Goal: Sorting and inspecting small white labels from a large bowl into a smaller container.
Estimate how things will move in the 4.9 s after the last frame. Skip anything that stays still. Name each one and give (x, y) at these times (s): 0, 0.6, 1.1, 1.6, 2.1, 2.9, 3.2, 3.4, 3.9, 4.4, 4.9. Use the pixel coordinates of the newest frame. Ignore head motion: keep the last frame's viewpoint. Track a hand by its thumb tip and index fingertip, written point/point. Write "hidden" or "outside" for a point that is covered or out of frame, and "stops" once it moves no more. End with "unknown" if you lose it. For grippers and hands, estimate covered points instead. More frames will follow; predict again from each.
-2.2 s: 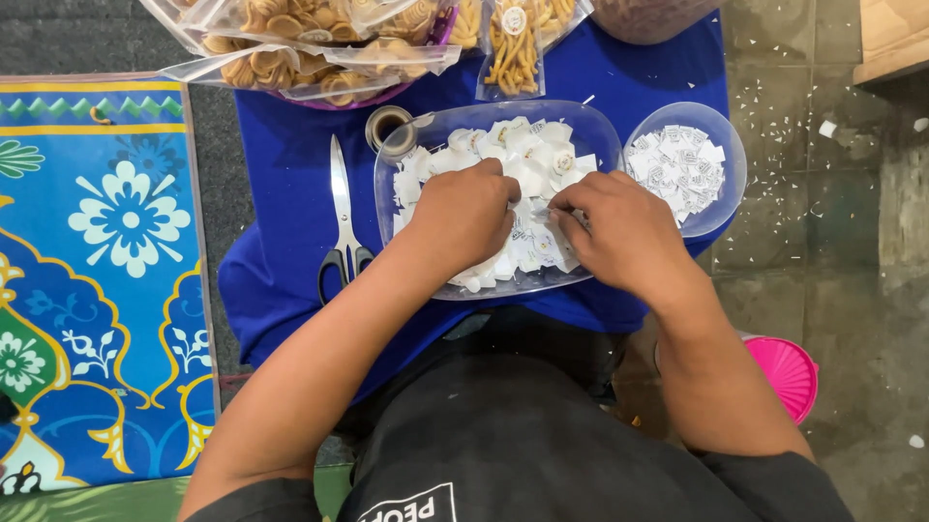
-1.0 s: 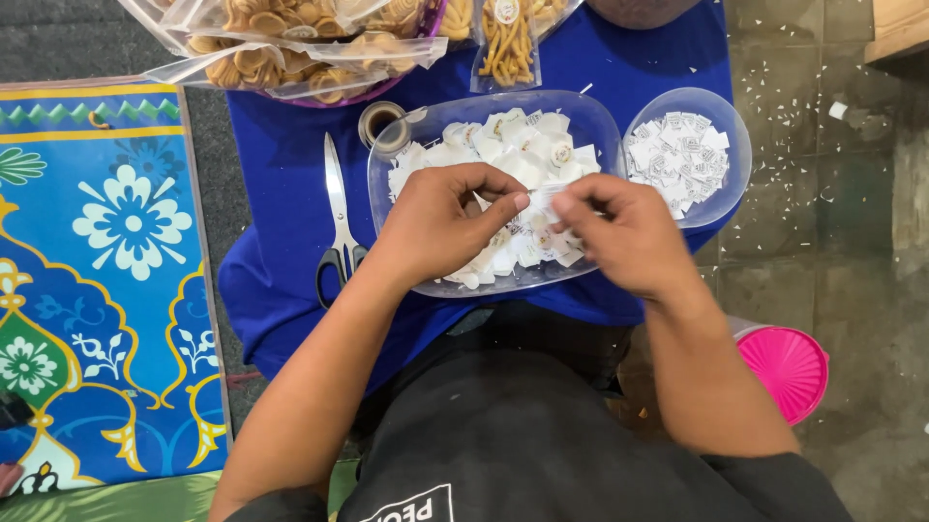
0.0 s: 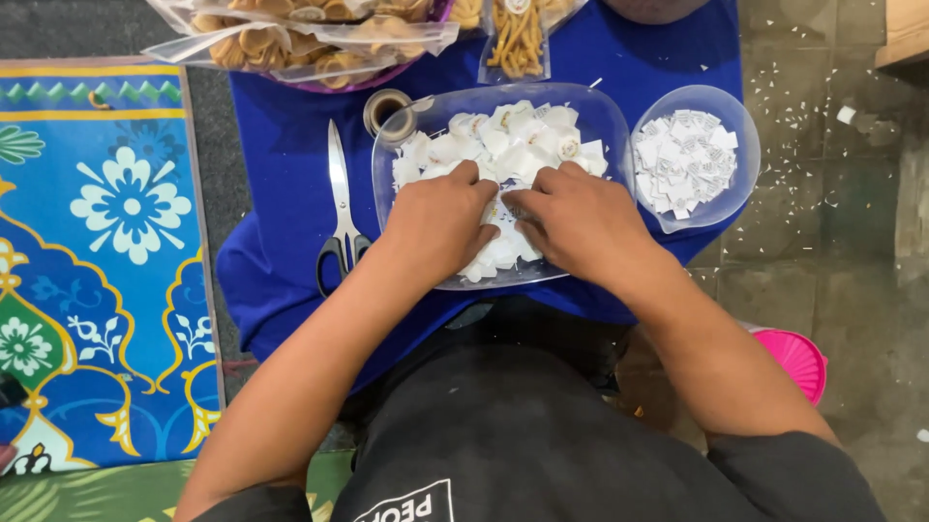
small white printed square label: (507, 207) (527, 208) hidden hidden hidden hidden hidden hidden hidden hidden hidden
left hand: (483, 232)/(487, 194) (483, 213)/(493, 195) (486, 196)/(474, 197) (462, 199)/(462, 186) (441, 193)/(450, 173) (429, 188)/(445, 166) (430, 189)/(447, 159) (438, 189)/(450, 169) (490, 201)/(502, 180) (510, 216)/(515, 191) (517, 238)/(524, 214)
right hand: (523, 226)/(520, 207) (540, 213)/(532, 199) (710, 171)/(706, 162) (511, 204)/(507, 189) (476, 194)/(478, 165) (483, 183)/(474, 164) (481, 185)/(478, 173) (490, 181)/(488, 173) (563, 172)/(550, 165) (713, 161)/(718, 139) (605, 222)/(598, 196)

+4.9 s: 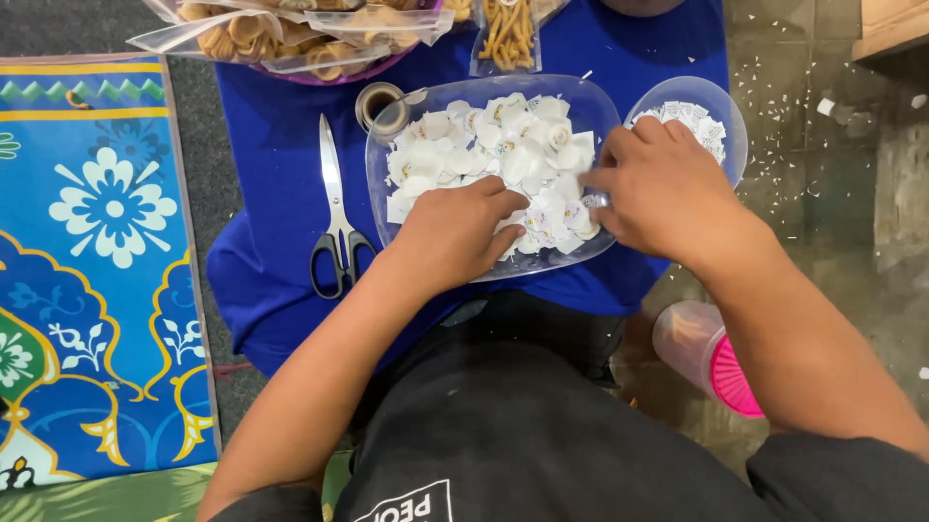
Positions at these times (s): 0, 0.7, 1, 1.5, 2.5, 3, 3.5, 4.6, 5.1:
small bunch of white printed square labels: hidden hidden hidden hidden hidden hidden (571, 229) (537, 194) (528, 191)
left hand: (513, 229)/(519, 206) (539, 221)/(546, 199) (498, 186)/(512, 179) (524, 223)/(531, 225) (519, 219)/(531, 222) (515, 219)/(528, 220) (514, 220)/(527, 221) (518, 185)/(520, 161) (512, 166)/(513, 157)
right hand: (599, 212)/(592, 186) (598, 188)/(594, 187) (598, 201)/(594, 195) (601, 194)/(590, 194) (612, 194)/(592, 204) (620, 216)/(596, 217) (610, 244)/(584, 228) (544, 194)/(532, 183) (547, 154)/(526, 172)

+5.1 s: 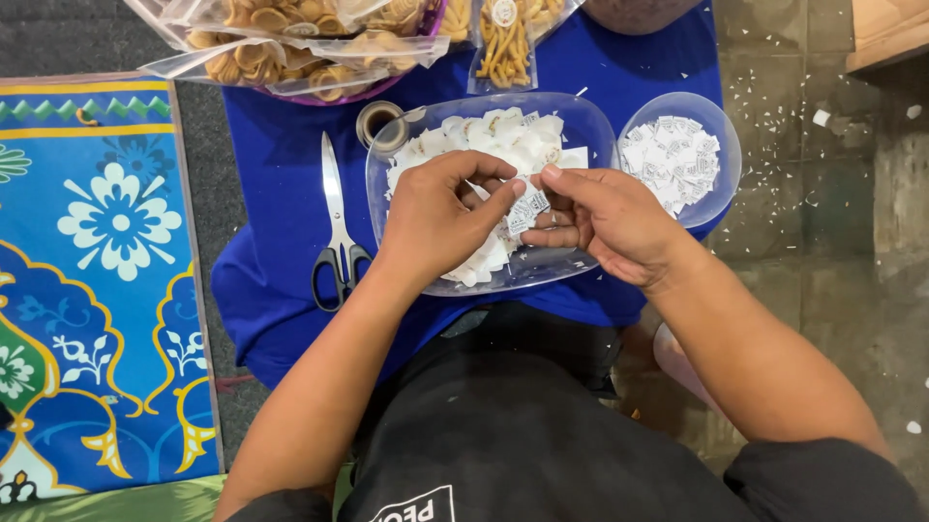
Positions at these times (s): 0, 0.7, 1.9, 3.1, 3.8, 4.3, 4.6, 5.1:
small bunch of white printed square labels: (525, 207) (522, 214) (512, 215) (567, 191) hidden hidden hidden hidden
left hand: (510, 184)/(510, 175) (511, 189)/(512, 181) (496, 179)/(500, 183) (540, 199)/(559, 201) (639, 209)/(657, 176) (438, 181)/(440, 160) (409, 199)/(418, 191) (402, 192)/(410, 187)
right hand: (543, 171)/(523, 188) (512, 211)/(512, 196) (509, 210)/(507, 199) (571, 191)/(564, 189) (715, 167)/(694, 157) (631, 170)/(612, 146) (489, 231)/(466, 202) (471, 223)/(449, 204)

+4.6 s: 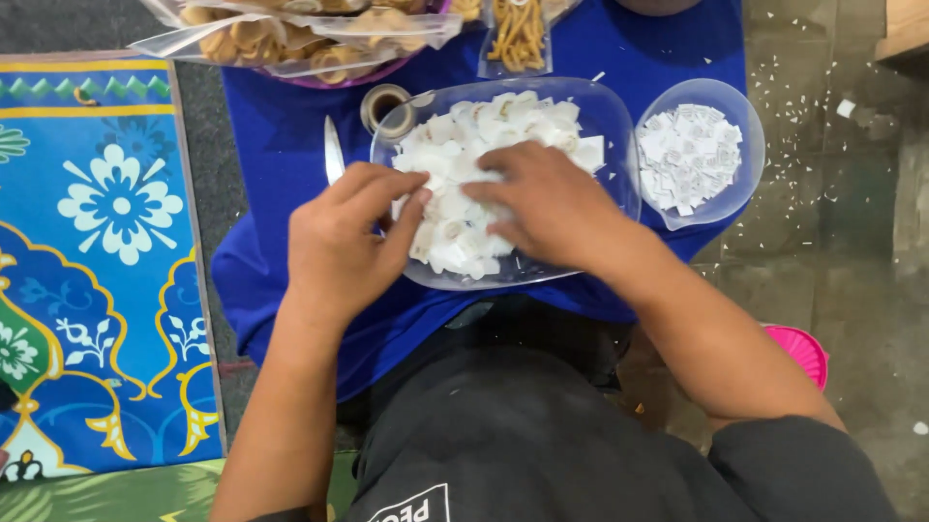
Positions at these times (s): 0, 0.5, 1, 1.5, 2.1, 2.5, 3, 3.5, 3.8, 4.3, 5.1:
left hand: (418, 190)/(428, 182) (411, 183)/(420, 178) (407, 180)/(413, 177) (412, 188)/(418, 181) (465, 188)/(471, 181) (496, 193)/(507, 178) (490, 196)/(499, 185) (470, 200)/(477, 185) (469, 194)/(479, 186) (478, 162)/(489, 151) (483, 157)/(494, 144)
right hand: (500, 224)/(477, 193) (482, 216)/(460, 196) (555, 192)/(526, 182) (502, 214)/(497, 197) (562, 196)/(556, 189) (563, 193)/(558, 173) (543, 195)/(534, 169) (546, 194)/(544, 180) (554, 195)/(555, 184) (540, 232)/(542, 223) (550, 218)/(541, 201)

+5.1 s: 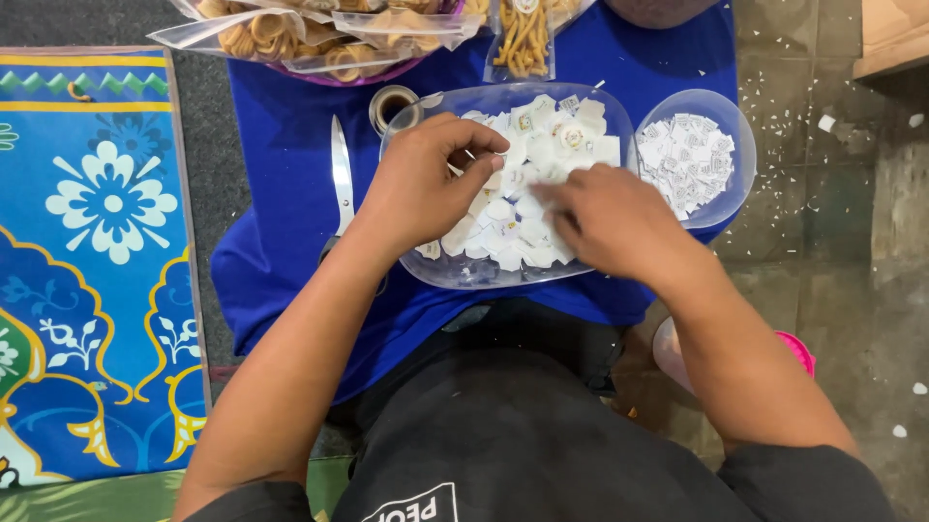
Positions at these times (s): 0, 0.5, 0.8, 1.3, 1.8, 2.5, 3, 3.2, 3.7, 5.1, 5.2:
left hand: (491, 159)/(502, 146) (484, 150)/(500, 134) (472, 130)/(486, 109) (475, 126)/(485, 107) (476, 132)/(489, 114) (479, 136)/(493, 120) (481, 136)/(493, 121) (480, 138)/(494, 123) (479, 139)/(493, 124) (503, 146)/(516, 142) (506, 152)/(519, 147)
right hand: (554, 221)/(543, 204) (555, 176)/(550, 152) (546, 212)/(543, 198) (541, 209)/(524, 172) (551, 235)/(536, 228) (532, 199)/(528, 158) (561, 186)/(556, 162) (557, 189)/(551, 161) (588, 171)/(572, 158) (547, 171)/(546, 163) (543, 170)/(543, 161)

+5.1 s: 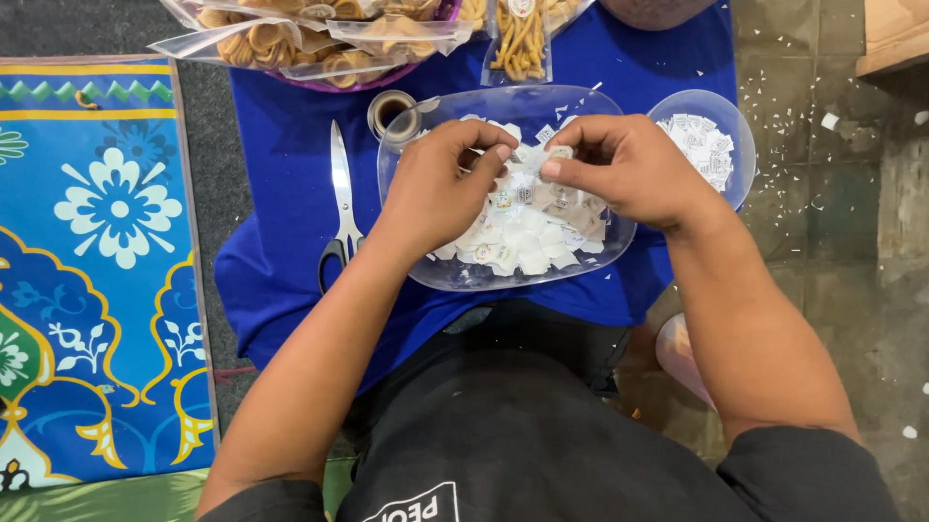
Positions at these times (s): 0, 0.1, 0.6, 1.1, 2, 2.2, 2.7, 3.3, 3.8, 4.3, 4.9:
small white printed square label: hidden hidden (518, 152) (517, 159) (532, 166) (540, 170) (549, 184) hidden hidden hidden hidden
small white printed square label: hidden hidden hidden hidden hidden hidden hidden hidden hidden (535, 187) (687, 153)
left hand: (498, 148)/(511, 144) (502, 154)/(514, 149) (519, 167)/(513, 143) (509, 162)/(504, 149) (526, 174)/(522, 155) (531, 178)/(528, 160) (539, 195)/(541, 178) (576, 177)/(587, 162) (515, 193)/(506, 186) (514, 185)/(517, 182) (495, 172)/(492, 156)
right hand: (543, 172)/(542, 164) (539, 171)/(539, 162) (535, 164)/(534, 153) (544, 172)/(542, 138) (542, 172)/(542, 148) (540, 174)/(543, 150) (551, 188)/(556, 177) (689, 159)/(683, 166) (613, 192)/(610, 164) (545, 200)/(539, 176) (683, 166)/(694, 136)

